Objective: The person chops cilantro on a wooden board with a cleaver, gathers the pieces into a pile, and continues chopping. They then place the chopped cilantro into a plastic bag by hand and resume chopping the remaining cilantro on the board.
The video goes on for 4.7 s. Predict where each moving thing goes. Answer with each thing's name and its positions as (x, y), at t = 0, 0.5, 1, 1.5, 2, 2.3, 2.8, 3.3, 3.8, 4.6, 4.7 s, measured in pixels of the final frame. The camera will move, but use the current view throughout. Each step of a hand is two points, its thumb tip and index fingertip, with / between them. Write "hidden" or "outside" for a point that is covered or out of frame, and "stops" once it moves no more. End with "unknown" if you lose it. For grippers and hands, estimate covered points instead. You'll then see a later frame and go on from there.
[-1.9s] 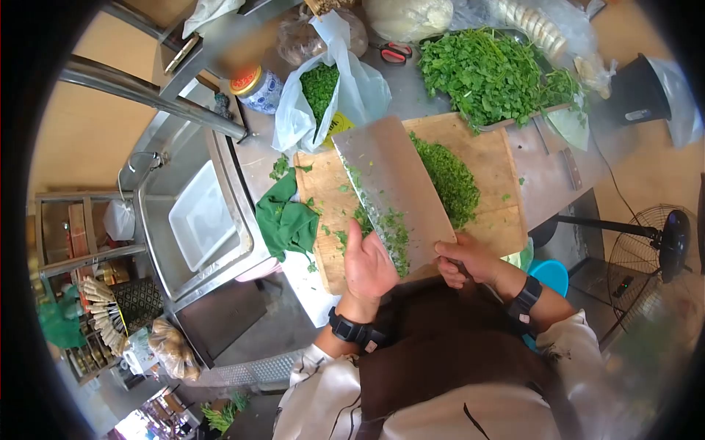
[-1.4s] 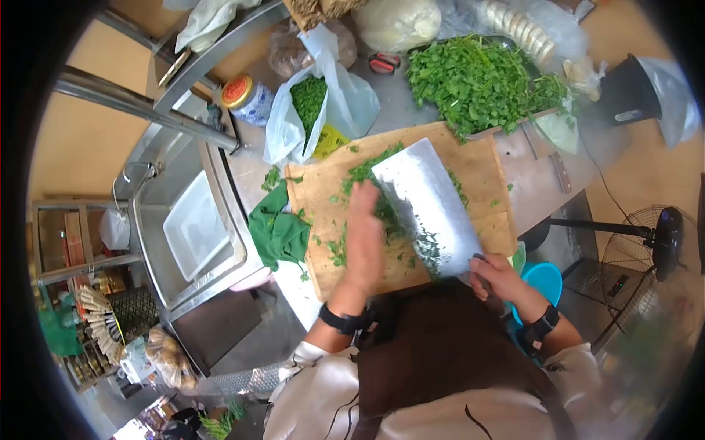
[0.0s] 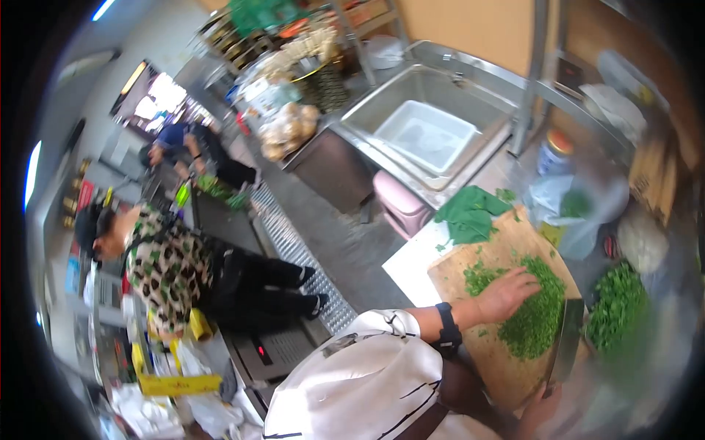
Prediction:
steel cleaver with wooden handle: (566, 343) (573, 329) hidden hidden hidden hidden hidden hidden (567, 336) stops
pile of chopped cilantro: (531, 310) (529, 308) hidden hidden hidden hidden hidden (527, 296) stops
white plastic bag with yellow label: hidden (142, 409) (142, 409) (142, 409) (142, 409) (140, 409) (139, 406) (140, 406) (154, 404) (221, 356) (228, 351)
left hand: (524, 297)/(537, 287) (513, 305)/(529, 284) (341, 290)/(342, 276) (227, 423)/(220, 424) (170, 399)/(163, 394) (167, 409)/(159, 401) (167, 413)/(158, 406) (159, 415)/(158, 412) (179, 419)/(176, 418) (220, 356)/(232, 346) (225, 344)/(238, 334)
right hand: (545, 385)/(558, 383) (533, 357)/(544, 357) (460, 275)/(467, 275) (340, 313)/(335, 302) (287, 355)/(286, 347) (283, 363)/(283, 355) (273, 363)/(275, 356) (286, 369)/(290, 361) (299, 369)/(303, 361) (306, 321)/(297, 324) (317, 319)/(303, 326)

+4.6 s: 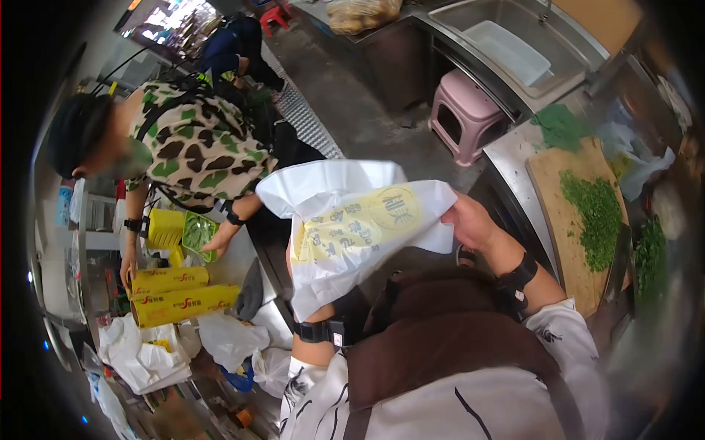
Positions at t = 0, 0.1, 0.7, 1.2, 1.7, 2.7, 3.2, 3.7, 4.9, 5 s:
steel cleaver with wooden handle: (619, 258) (619, 258) (619, 258) (619, 258) (619, 258) (619, 258) (619, 258) (619, 258) (608, 269) (610, 266)
white plastic bag with yellow label: (355, 229) (368, 220) (428, 249) (518, 210) (581, 170) (592, 130) (579, 133) (580, 129) (580, 136) (580, 136)
left hand: (301, 246)/(321, 227) (309, 225)/(331, 208) (319, 243)/(315, 234) (471, 215)/(470, 217) (550, 184)/(548, 179) (553, 143)/(561, 141) (563, 142)/(562, 112) (572, 128)/(566, 108) (580, 160)/(587, 159) (580, 183)/(588, 181)
right hand: (444, 188)/(422, 193) (460, 184)/(434, 195) (440, 228)/(438, 224) (476, 230)/(480, 229) (556, 197)/(558, 187) (629, 134)/(642, 132) (599, 159)/(599, 156) (587, 155)/(588, 145) (595, 311)/(612, 301) (599, 307)/(615, 297)

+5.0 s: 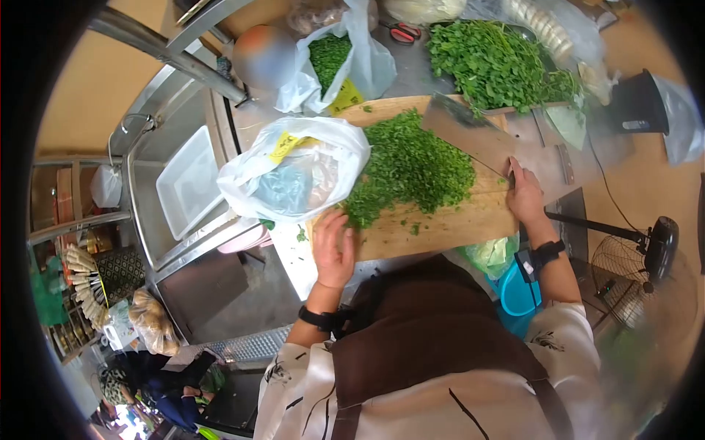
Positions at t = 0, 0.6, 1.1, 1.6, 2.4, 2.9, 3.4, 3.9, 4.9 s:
steel cleaver with wooden handle: (471, 136) (501, 179) (469, 208) (459, 240) (369, 218) (449, 187) (500, 176) (453, 213) (367, 214)
pile of chopped cilantro: (410, 165) (410, 165) (408, 160) (405, 161) (398, 157) (398, 157) (398, 157) (400, 148) (292, 155)
left hand: (346, 230)/(345, 218) (415, 207)/(389, 188) (460, 205)/(429, 177) (445, 212)/(407, 188) (305, 144)/(276, 131) (314, 186)/(325, 177) (378, 186)/(352, 171) (446, 184)/(404, 161) (334, 167)/(297, 150)
right hand: (516, 191)/(514, 160) (528, 227)/(527, 235) (486, 251)/(486, 258) (469, 268)/(470, 273) (410, 253)/(419, 261) (480, 238)/(482, 250) (518, 217)/(517, 226) (470, 238)/(477, 249) (377, 231)/(384, 241)

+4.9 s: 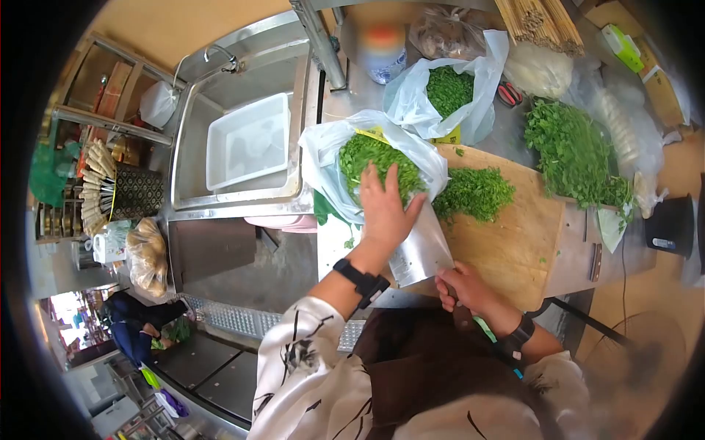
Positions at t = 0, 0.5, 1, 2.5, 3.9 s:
steel cleaver with wooden handle: (422, 247) (438, 227) (449, 235) (537, 226) (493, 239)
pile of chopped cilantro: (380, 165) (393, 156) (387, 158) stops
left hand: (419, 196)/(392, 164) (391, 151)/(388, 136) (354, 175)/(346, 159) (434, 219)/(436, 199) (452, 214)/(443, 189)
right hand: (438, 270)/(438, 281) (462, 272)/(460, 281) (478, 291)/(477, 295) (544, 278)/(548, 283) (497, 289)/(493, 295)

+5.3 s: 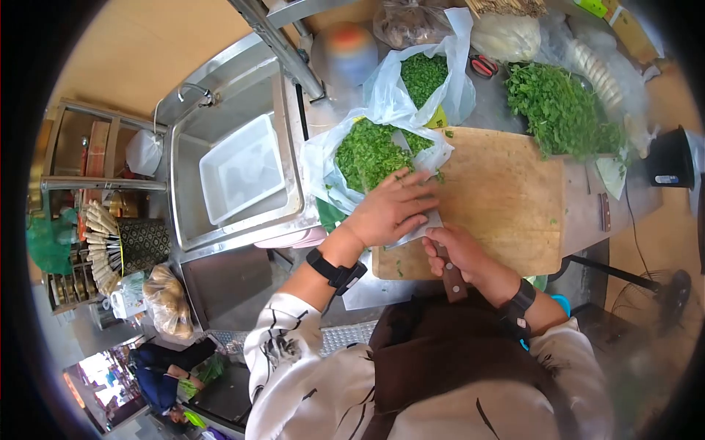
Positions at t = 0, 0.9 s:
steel cleaver with wooden handle: (424, 223) (491, 218)
left hand: (421, 220)/(432, 200) (391, 151)/(395, 145)
right hand: (428, 231)/(429, 241) (515, 269)/(513, 278)

